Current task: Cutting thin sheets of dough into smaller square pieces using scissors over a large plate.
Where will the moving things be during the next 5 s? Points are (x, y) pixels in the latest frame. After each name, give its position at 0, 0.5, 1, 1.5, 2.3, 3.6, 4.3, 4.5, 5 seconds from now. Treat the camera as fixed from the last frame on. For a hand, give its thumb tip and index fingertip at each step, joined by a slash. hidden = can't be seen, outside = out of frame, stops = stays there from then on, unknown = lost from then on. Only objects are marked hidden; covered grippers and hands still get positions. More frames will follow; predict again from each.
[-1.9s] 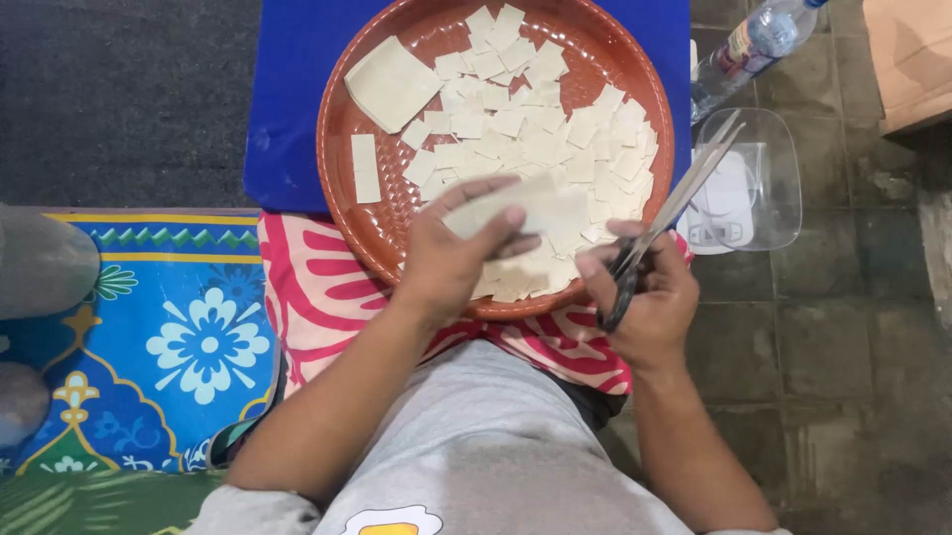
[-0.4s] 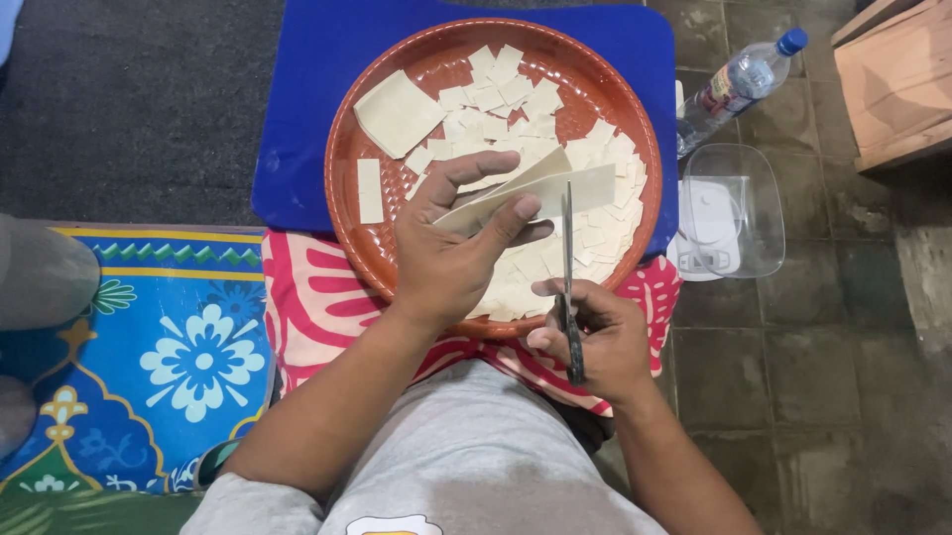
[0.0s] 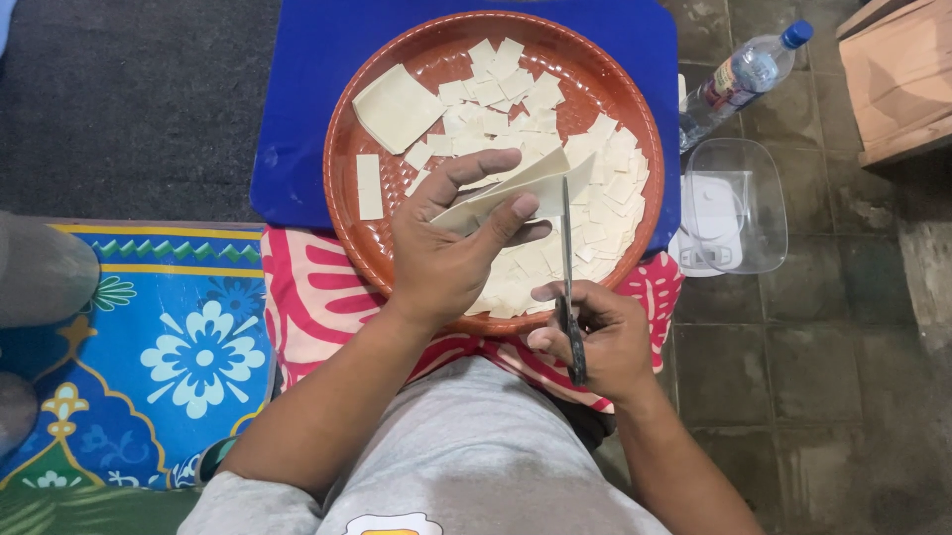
black-handled scissors: (568, 282) (571, 283) (556, 294) (550, 282) (541, 288) (541, 287) (564, 298) (567, 297) (559, 299)
narrow dough strips: (513, 195) (507, 196) (498, 183) (521, 176) (536, 187) (504, 173) (507, 182) (510, 189) (519, 203)
left hand: (524, 209)/(513, 162) (526, 212)/(515, 162) (515, 195)/(500, 150) (496, 174)/(516, 149) (505, 181)/(529, 150) (483, 178)/(499, 142) (501, 181)/(512, 161) (500, 182)/(517, 165) (508, 195)/(529, 181)
right hand: (531, 343)/(538, 294) (533, 346)/(538, 297) (519, 355)/(526, 308) (517, 334)/(524, 297) (509, 345)/(518, 304) (516, 326)/(524, 302) (536, 349)/(544, 314) (539, 345)/(546, 312) (532, 353)/(539, 316)

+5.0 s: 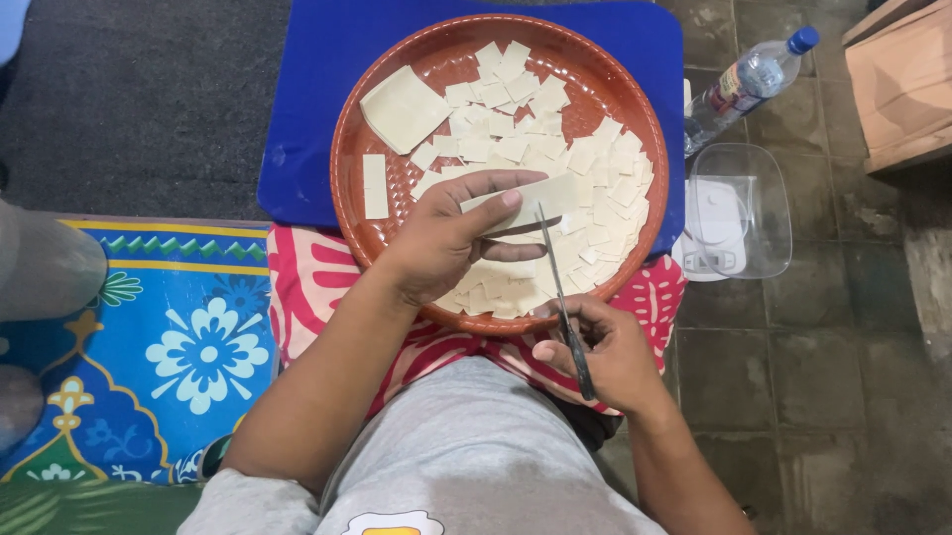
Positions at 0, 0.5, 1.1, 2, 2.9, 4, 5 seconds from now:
black-handled scissors: (562, 300) (563, 294) (563, 295) (542, 309) (537, 303) (533, 297) (636, 298)
narrow dough strips: (524, 204) (531, 212) (533, 214) (505, 187) (531, 216) hidden hidden
left hand: (513, 196)/(534, 182) (522, 204)/(542, 188) (528, 209)/(546, 191) (488, 159)/(523, 146) (502, 173)/(559, 175) (458, 168)/(502, 152) (508, 300)/(496, 240)
right hand: (535, 353)/(543, 317) (532, 343)/(539, 311) (531, 338)/(538, 312) (522, 359)/(527, 328) (511, 347)/(515, 323) (514, 335)/(511, 322) (598, 312)/(608, 309)

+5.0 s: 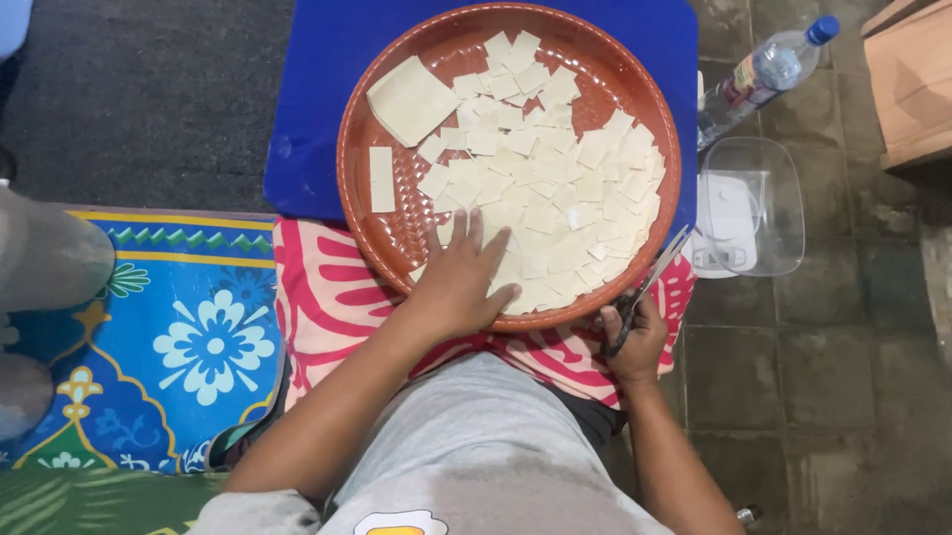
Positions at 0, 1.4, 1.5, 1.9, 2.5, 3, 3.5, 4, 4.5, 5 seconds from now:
black-handled scissors: (643, 291) (636, 295) (637, 295) (637, 294) (641, 300) (755, 328) (695, 240) (739, 361) (667, 224) (669, 229)
square dough sheet: (412, 100) (412, 100) (412, 100) (416, 83) (436, 88) (488, 165) (519, 258) (525, 294) (538, 269) (556, 269)
left hand: (513, 292)/(501, 232) (445, 115)/(431, 117) (443, 115)/(428, 115) (435, 125)/(429, 117) (405, 72)/(404, 81) (469, 162)/(457, 126) (513, 253)/(532, 227) (502, 283)/(524, 277) (533, 244)/(547, 247) (505, 239)/(561, 248)
right hand: (603, 305)/(615, 303) (600, 307)/(610, 306) (600, 307)/(611, 306) (602, 307)/(612, 307) (602, 310)/(613, 305) (693, 307)/(705, 298) (577, 267)/(617, 238) (605, 299)/(681, 278) (580, 265)/(617, 232) (595, 252)/(627, 235)

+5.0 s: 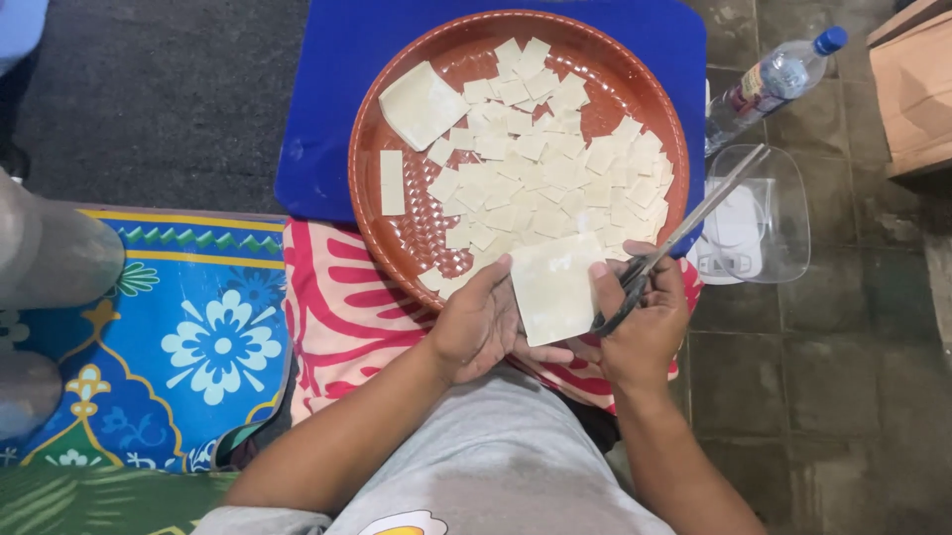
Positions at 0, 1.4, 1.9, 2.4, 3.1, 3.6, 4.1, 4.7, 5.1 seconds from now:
black-handled scissors: (669, 245) (530, 314) (520, 315) (531, 286) (514, 304) (513, 326) (542, 289) (544, 91) (501, 105)
square dough sheet: (558, 288) (509, 226) (510, 233) (519, 225) (486, 221) (509, 230) (481, 233) (486, 207) (483, 208)
left hand: (507, 252)/(562, 262) (454, 201)/(491, 198) (452, 198)/(502, 186) (461, 198)/(507, 192) (435, 205)/(469, 197) (453, 203)/(490, 174) (454, 205)/(466, 201) (480, 189)/(475, 193) (499, 177)/(487, 181)
right hand: (596, 267)/(628, 250) (505, 358)/(512, 329) (500, 351)/(510, 329) (514, 313)/(517, 308) (494, 336)/(501, 319) (501, 362)/(498, 348) (518, 327)/(535, 295) (517, 124)/(543, 97) (502, 151)/(519, 122)

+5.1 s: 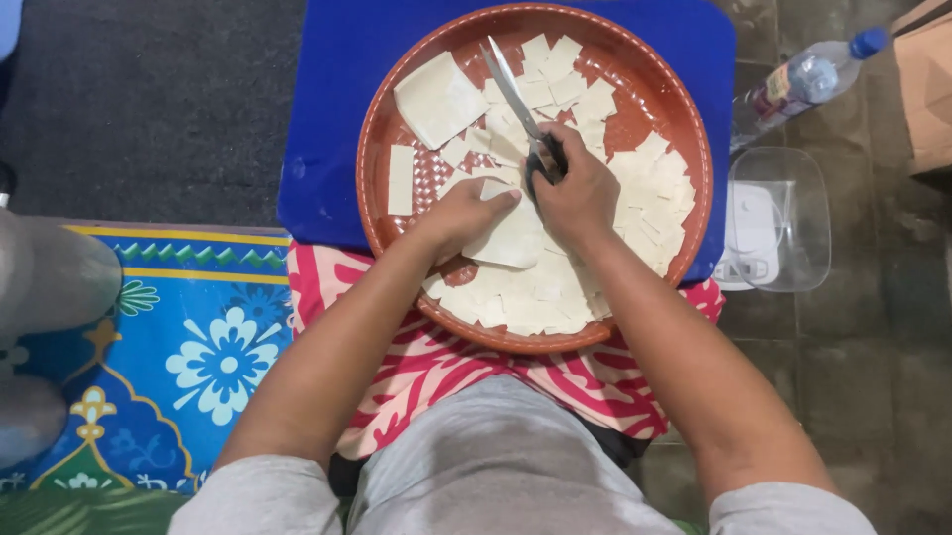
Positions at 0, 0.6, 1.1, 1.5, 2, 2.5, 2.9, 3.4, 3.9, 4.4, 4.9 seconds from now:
black-handled scissors: (524, 116) (535, 123) (538, 122) (540, 126) (603, 122) (711, 253) (550, 377) (541, 374) (541, 382) (544, 399) (542, 385)
square dough sheet: (503, 226) (513, 227) (514, 226) (515, 225) (511, 228) (465, 240) (490, 257) (483, 234) (504, 229) (523, 252) (533, 266)
left hand: (521, 195)/(505, 195) (536, 201)/(506, 194) (531, 199)/(498, 190) (532, 200)/(497, 189) (532, 208)/(501, 198) (416, 222)/(457, 204) (438, 247)/(495, 214) (455, 221)/(483, 220) (447, 212)/(506, 196) (437, 225)/(514, 182) (465, 239)/(515, 204)
right hand: (523, 165)/(542, 133) (541, 176)/(548, 141) (546, 177)/(553, 143) (546, 177)/(552, 144) (570, 142)/(591, 110) (661, 297)/(663, 270) (528, 421)/(523, 389) (533, 410)/(522, 388) (531, 441)/(520, 388) (533, 459)/(520, 406) (534, 438)/(517, 396)

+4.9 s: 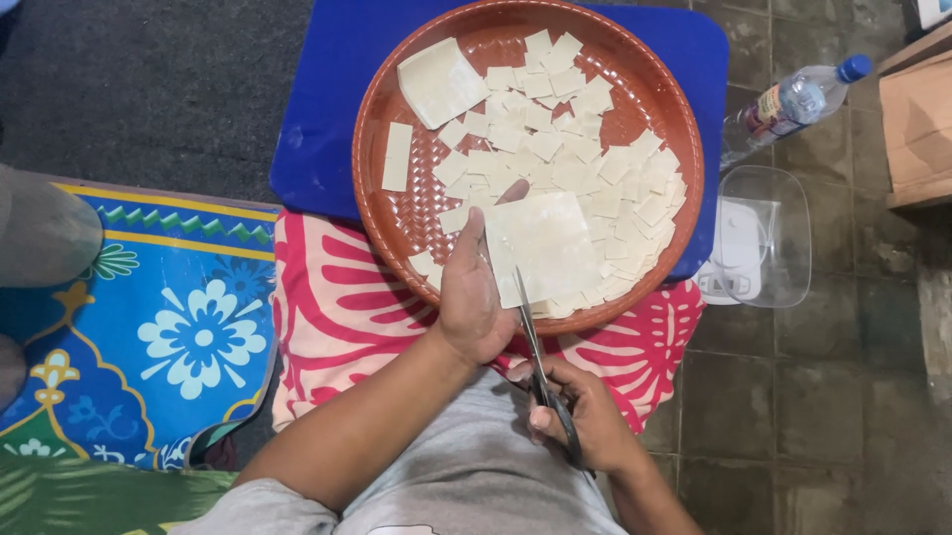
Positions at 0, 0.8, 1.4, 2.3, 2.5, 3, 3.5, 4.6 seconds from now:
black-handled scissors: (538, 369) (545, 368) (551, 365) (552, 366) (551, 366) (550, 362) (550, 362) (548, 340)
square dough sheet: (541, 248) (545, 248) (541, 251) (548, 259) (549, 259) (551, 261) (554, 270) (561, 282)
left hand: (478, 215)/(527, 186) (494, 214)/(530, 176) (498, 215)/(544, 184) (472, 207)/(555, 189) (473, 208)/(556, 188) (476, 213)/(553, 186) (507, 230)/(558, 194) (517, 240)/(557, 202)
right hand: (529, 418)/(512, 379) (535, 425)/(515, 374) (538, 422)/(520, 370) (529, 414)/(525, 381) (527, 411)/(525, 380) (522, 411)/(524, 378) (522, 411)/(522, 379) (520, 385)/(523, 372)

